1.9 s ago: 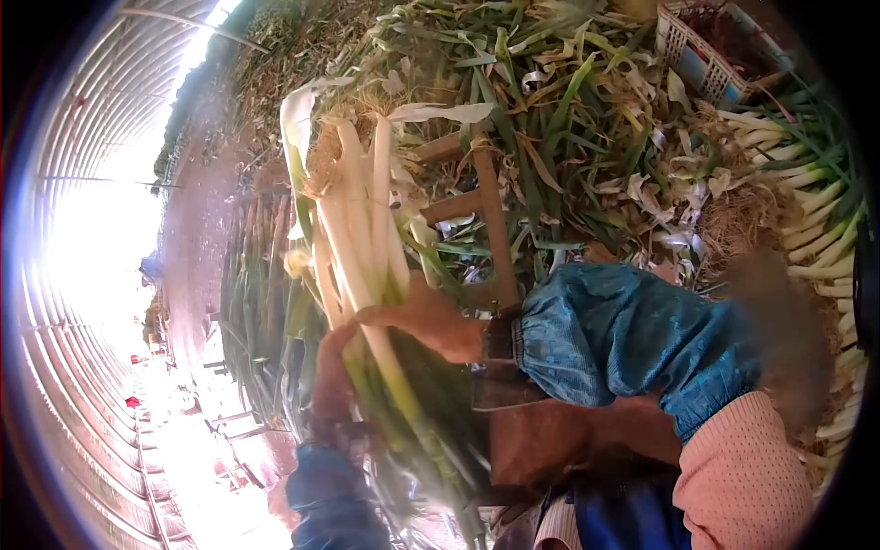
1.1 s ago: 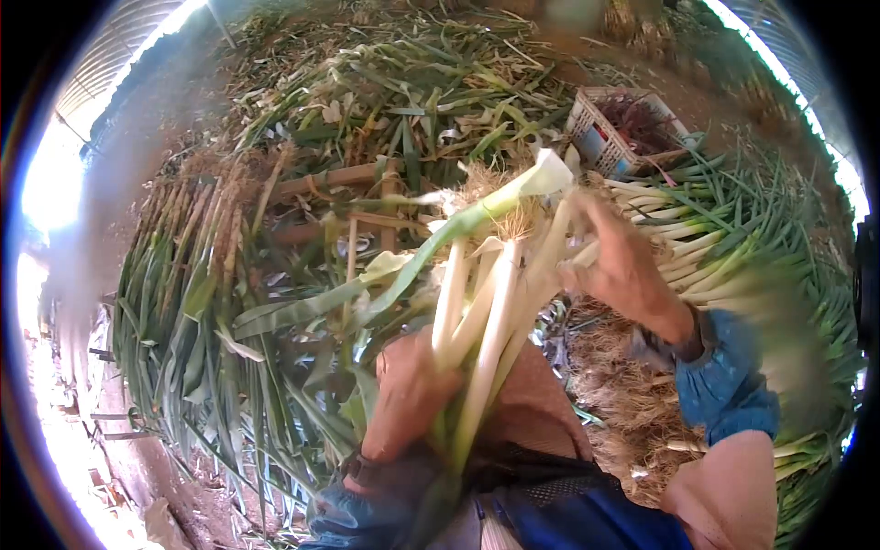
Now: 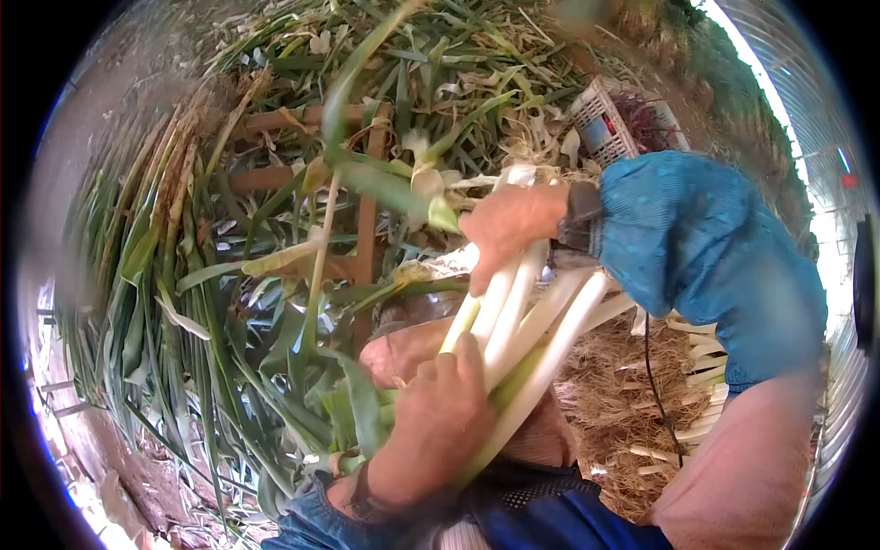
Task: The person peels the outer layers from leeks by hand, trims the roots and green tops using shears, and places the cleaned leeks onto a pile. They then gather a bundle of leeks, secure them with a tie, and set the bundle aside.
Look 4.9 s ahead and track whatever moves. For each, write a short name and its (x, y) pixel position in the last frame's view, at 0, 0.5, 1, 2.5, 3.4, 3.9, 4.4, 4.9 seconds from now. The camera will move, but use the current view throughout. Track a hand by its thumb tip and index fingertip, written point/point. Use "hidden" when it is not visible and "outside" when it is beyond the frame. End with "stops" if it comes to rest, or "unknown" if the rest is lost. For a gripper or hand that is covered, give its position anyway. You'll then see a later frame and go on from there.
bunch of peeled leeks: (481, 378) (476, 353) (482, 350) (495, 357) (496, 356) (498, 361) (492, 381) (490, 379)
left hand: (475, 392)/(463, 338) (467, 387)/(453, 329) (463, 391)/(466, 328) (482, 395)/(478, 316) (483, 397)/(480, 321) (483, 403)/(484, 321) (479, 407)/(480, 331) (474, 407)/(473, 329)
right hand: (495, 286)/(505, 247) (506, 43)/(514, 37) (507, 195)/(513, 180) (607, 118)/(610, 110) (567, 193)/(580, 182) (522, 205)/(528, 201) (532, 256)/(551, 254) (642, 167)/(638, 159)

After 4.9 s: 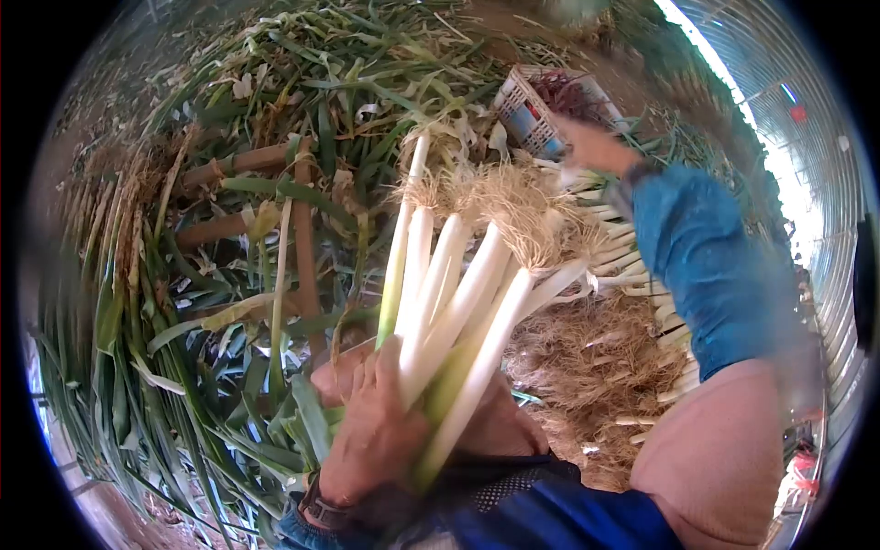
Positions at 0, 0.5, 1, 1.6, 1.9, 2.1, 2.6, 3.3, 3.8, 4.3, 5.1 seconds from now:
bunch of peeled leeks: (419, 385) (434, 357) (440, 360) (438, 381) (451, 384) (445, 395) (444, 386) (429, 390) (416, 381) (421, 366) (444, 318)
left hand: (411, 414)/(393, 341) (427, 400)/(406, 323) (423, 403)/(411, 325) (417, 416)/(404, 337) (429, 416)/(423, 341) (422, 417)/(416, 349) (419, 419)/(409, 348) (418, 412)/(407, 336) (397, 404)/(385, 332) (399, 399)/(389, 328) (422, 341)/(416, 270)
right hand: (557, 145)/(552, 138) (494, 223)/(492, 219) (538, 96)/(541, 94) (584, 151)/(588, 148) (541, 246)/(549, 247) (573, 178)/(585, 179) (575, 211)/(573, 210) (535, 124)/(535, 99) (521, 167)/(523, 165) (476, 216)/(474, 218) (457, 81)/(460, 73)

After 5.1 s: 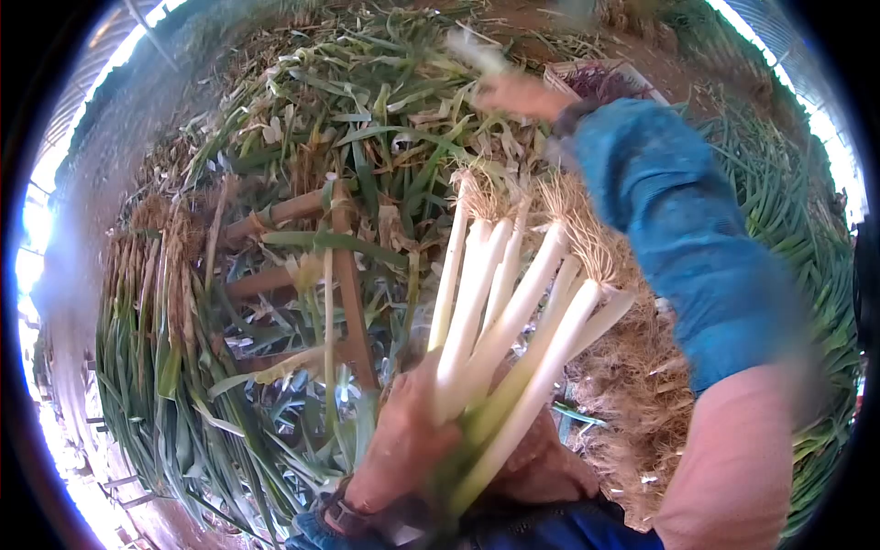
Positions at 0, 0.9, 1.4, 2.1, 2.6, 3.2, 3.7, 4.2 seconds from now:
bunch of peeled leeks: (470, 399) (514, 440) (522, 443) (524, 436) (535, 444) (485, 442) (477, 476) (454, 510)
left hand: (448, 421)/(439, 350) (507, 408)/(517, 351) (508, 421)/(518, 347) (497, 426)/(518, 345) (500, 425)/(522, 369) outside/(664, 536) (519, 500)/(540, 468) (513, 530)/(533, 488)
right hand: (475, 106)/(478, 94) (550, 364)/(529, 270) (623, 478)/(608, 467) (684, 212)/(692, 202) (578, 441)/(593, 338) (499, 377)/(496, 342) (557, 421)/(564, 391) outside/(584, 490)

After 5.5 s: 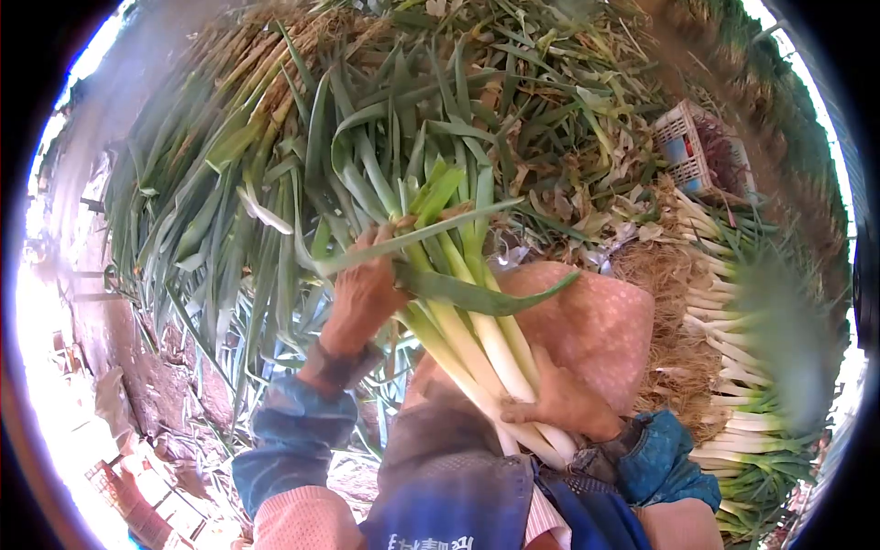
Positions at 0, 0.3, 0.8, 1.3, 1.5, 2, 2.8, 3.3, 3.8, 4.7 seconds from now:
bunch of peeled leeks: (447, 289) (428, 278) (427, 282) (448, 283) (472, 283) (664, 456) (725, 515) hidden hidden hidden
single thin leek: hidden hidden hidden hidden hidden hidden hidden hidden (418, 244) (466, 297)
left hand: (412, 284)/(402, 224) (285, 125)/(290, 117) (386, 220)/(392, 214) (346, 167)/(337, 158) (522, 247)/(512, 228) (687, 345)/(684, 311) (686, 542)/(696, 525) (679, 309)/(679, 294) (411, 229)/(408, 229) (440, 336)/(449, 325)
right hand: (504, 415)/(521, 352) (507, 414)/(521, 344) (507, 413)/(521, 343) (714, 395)/(698, 354) (691, 415)/(699, 391) (681, 401)/(706, 365) (731, 543)/outside (728, 533)/(730, 540) (773, 408)/(788, 396) (541, 141)/(583, 94)

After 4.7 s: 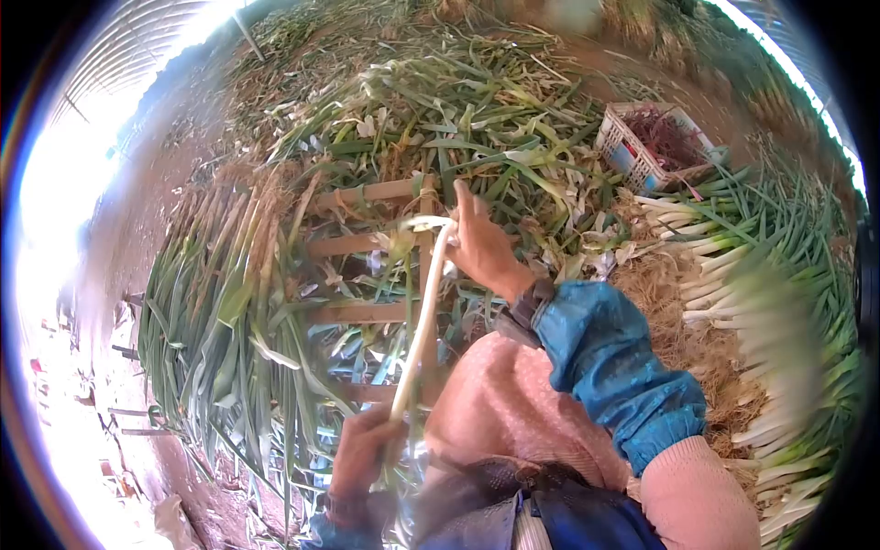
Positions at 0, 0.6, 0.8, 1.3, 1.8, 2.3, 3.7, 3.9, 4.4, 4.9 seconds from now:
single thin leek: (403, 392) (419, 423) (419, 428) (550, 323) (846, 292) (818, 339) (803, 318) hidden hidden hidden
left hand: (397, 424)/(408, 414) (408, 457)/(414, 441) (415, 460)/(417, 447) (438, 338)/(425, 308) (501, 272)/(501, 234) (704, 369)/(722, 323) (373, 340)/(369, 337) (322, 412)/(325, 411) (335, 482)/(323, 472) (261, 354)/(260, 350)
right hand: (445, 243)/(460, 187) (497, 255)/(509, 268) (499, 257)/(504, 256) (499, 338)/(506, 332) (811, 323)/(813, 320) (795, 347)/(793, 348) (634, 375)/(638, 373) (598, 384)/(604, 384) (503, 376)/(504, 373) (560, 264)/(534, 337)

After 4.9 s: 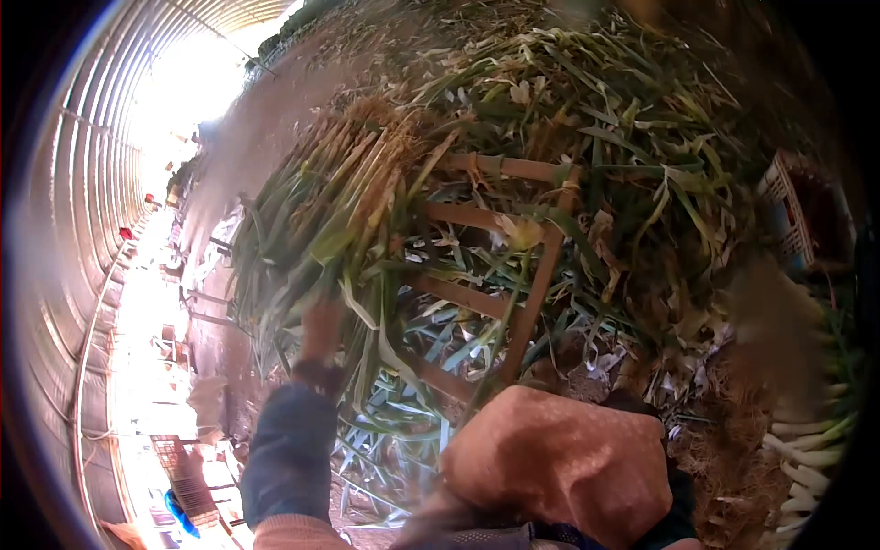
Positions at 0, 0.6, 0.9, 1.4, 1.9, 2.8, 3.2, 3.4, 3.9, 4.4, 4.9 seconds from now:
bunch of unpeeled dirty leeks: (337, 234) (357, 222) (353, 216) (357, 214) (405, 249) (423, 265) (416, 245) stops
handful of leaf scraps: hidden (550, 201) (550, 201) (550, 201) (552, 203) (557, 207) (645, 162) (701, 162) hidden hidden hidden
left hand: (338, 306)/(338, 301) (344, 209)/(330, 209) (343, 196)/(331, 195) (350, 204)/(350, 211) (399, 237)/(389, 241) (367, 245)/(371, 230) (364, 238)/(356, 210) (450, 332)/(450, 286) (517, 329)/(519, 293) (508, 324)/(509, 302) (590, 259)/(590, 243)
right hand: (653, 510)/(560, 549) (545, 221)/(574, 197) (539, 213)/(569, 194) (544, 217)/(572, 202) (538, 212)/(566, 199) (542, 213)/(563, 213) (635, 149)/(645, 148) (680, 125)/(687, 105) (712, 315)/(733, 319) (635, 240)/(649, 210) (761, 329)/(782, 319)

